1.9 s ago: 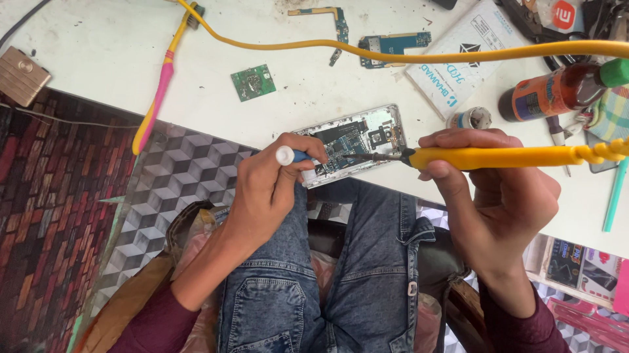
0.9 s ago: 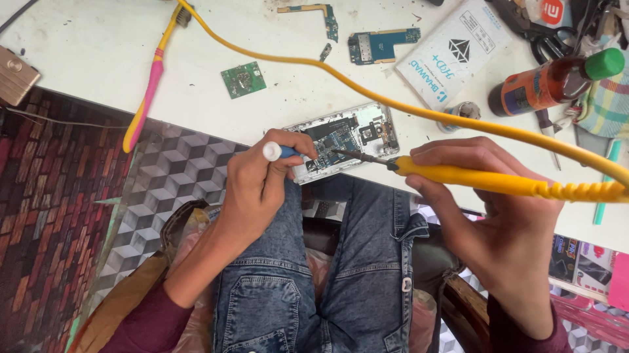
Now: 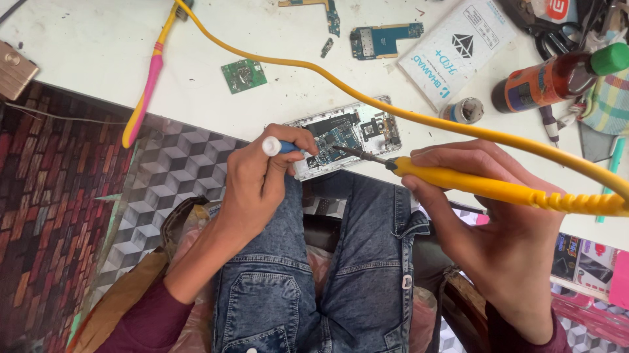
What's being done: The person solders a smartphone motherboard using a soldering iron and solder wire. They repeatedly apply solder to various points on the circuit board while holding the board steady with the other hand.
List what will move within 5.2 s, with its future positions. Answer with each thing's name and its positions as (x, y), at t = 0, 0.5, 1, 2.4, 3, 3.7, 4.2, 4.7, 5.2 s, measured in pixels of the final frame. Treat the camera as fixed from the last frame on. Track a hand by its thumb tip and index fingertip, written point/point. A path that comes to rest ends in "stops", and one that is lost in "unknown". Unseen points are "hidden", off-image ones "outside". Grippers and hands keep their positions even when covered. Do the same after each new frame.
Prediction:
yellow soldering iron: (460, 181) (460, 180) (474, 162) (466, 169) (477, 157) (472, 159) (500, 154) (472, 152) (484, 160)
right hand: (409, 184)/(418, 158) (411, 182)/(421, 157) (427, 167)/(435, 136) (416, 170)/(428, 146) (430, 159)/(440, 132) (426, 158)/(437, 133) (448, 138)/(473, 121) (422, 145)/(435, 127) (433, 150)/(458, 129)

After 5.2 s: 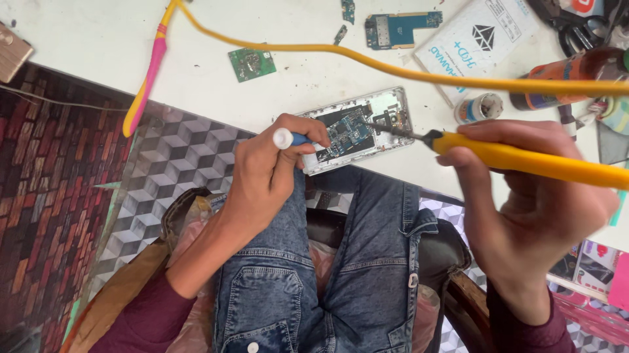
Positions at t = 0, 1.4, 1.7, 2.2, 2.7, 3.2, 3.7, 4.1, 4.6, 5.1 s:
yellow soldering iron: (516, 158) (480, 165) (475, 168) (478, 172) (459, 196) (463, 188) (463, 173) (472, 152) (453, 167) (476, 153)
right hand: (459, 145)/(488, 123) (425, 157)/(444, 136) (422, 161)/(440, 140) (424, 172)/(439, 141) (414, 186)/(418, 157) (419, 183)/(419, 159) (408, 165)/(415, 147) (413, 153)/(419, 129) (400, 166)/(394, 129) (408, 161)/(407, 127)

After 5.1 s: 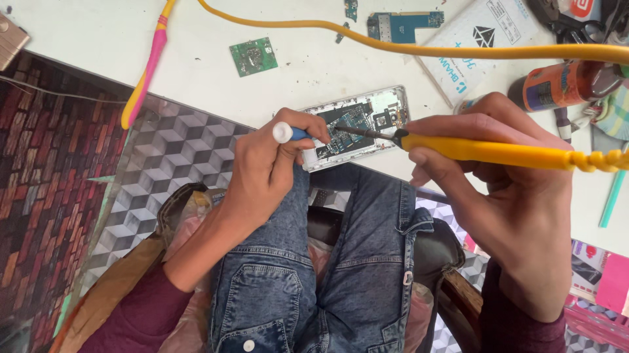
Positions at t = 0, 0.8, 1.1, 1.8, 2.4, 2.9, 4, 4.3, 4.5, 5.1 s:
yellow soldering iron: (480, 151) (480, 153) (481, 150) (480, 152) (484, 152) (484, 153) (477, 156) (482, 146) (480, 145) (527, 147)
right hand: (412, 158)/(412, 124) (414, 153)/(414, 126) (414, 149)/(417, 123) (415, 151)/(415, 125) (416, 153)/(418, 127) (417, 153)/(419, 128) (414, 151)/(417, 132) (417, 139)/(422, 122) (414, 137)/(420, 122) (467, 153)/(497, 121)

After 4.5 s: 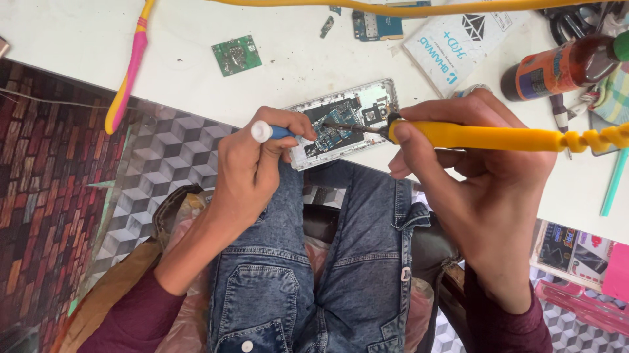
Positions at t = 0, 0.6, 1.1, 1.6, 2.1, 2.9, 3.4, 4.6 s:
yellow soldering iron: (470, 137) (519, 138) (620, 107) (614, 98) (605, 97) (600, 99) (611, 104) (482, 151)
small open flux jar: (467, 94) (467, 94) (467, 94) (462, 111) stops
right hand: (403, 132)/(408, 116) (459, 146)/(488, 113) (607, 119)/(611, 110) (608, 107)/(600, 99) (606, 110)/(589, 112) (595, 105)/(578, 111) (604, 126)/(595, 125) (424, 148)/(456, 120)

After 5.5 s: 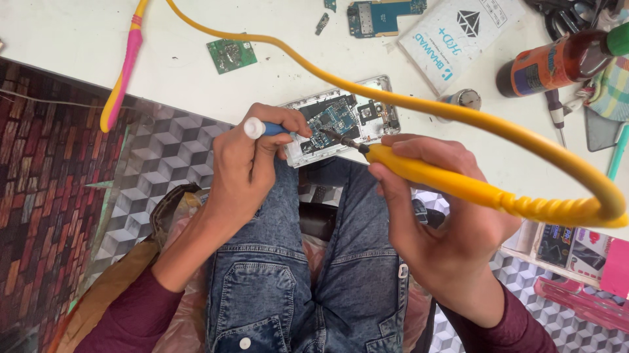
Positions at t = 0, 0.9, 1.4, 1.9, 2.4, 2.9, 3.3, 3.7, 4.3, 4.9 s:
yellow soldering iron: (428, 176) (438, 171) (434, 168) (435, 168) (424, 163) (428, 160) (428, 156) (432, 159) (432, 157) (430, 154)
right hand: (381, 163)/(401, 145) (385, 159)/(405, 135) (383, 159)/(403, 135) (384, 158)/(405, 135) (381, 156)/(407, 133) (383, 153)/(410, 126) (386, 149)/(411, 125) (388, 150)/(416, 126) (389, 149)/(419, 127) (393, 147)/(418, 127)

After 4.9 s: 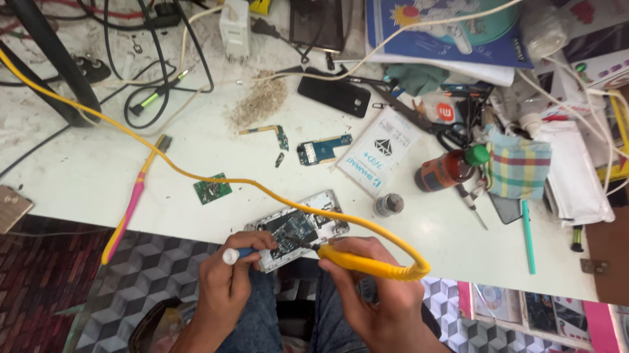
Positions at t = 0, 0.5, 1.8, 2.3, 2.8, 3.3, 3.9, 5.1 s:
yellow soldering iron: (352, 262) (354, 261) (354, 254) (354, 253) (353, 251) (352, 253) (351, 254) (354, 245)

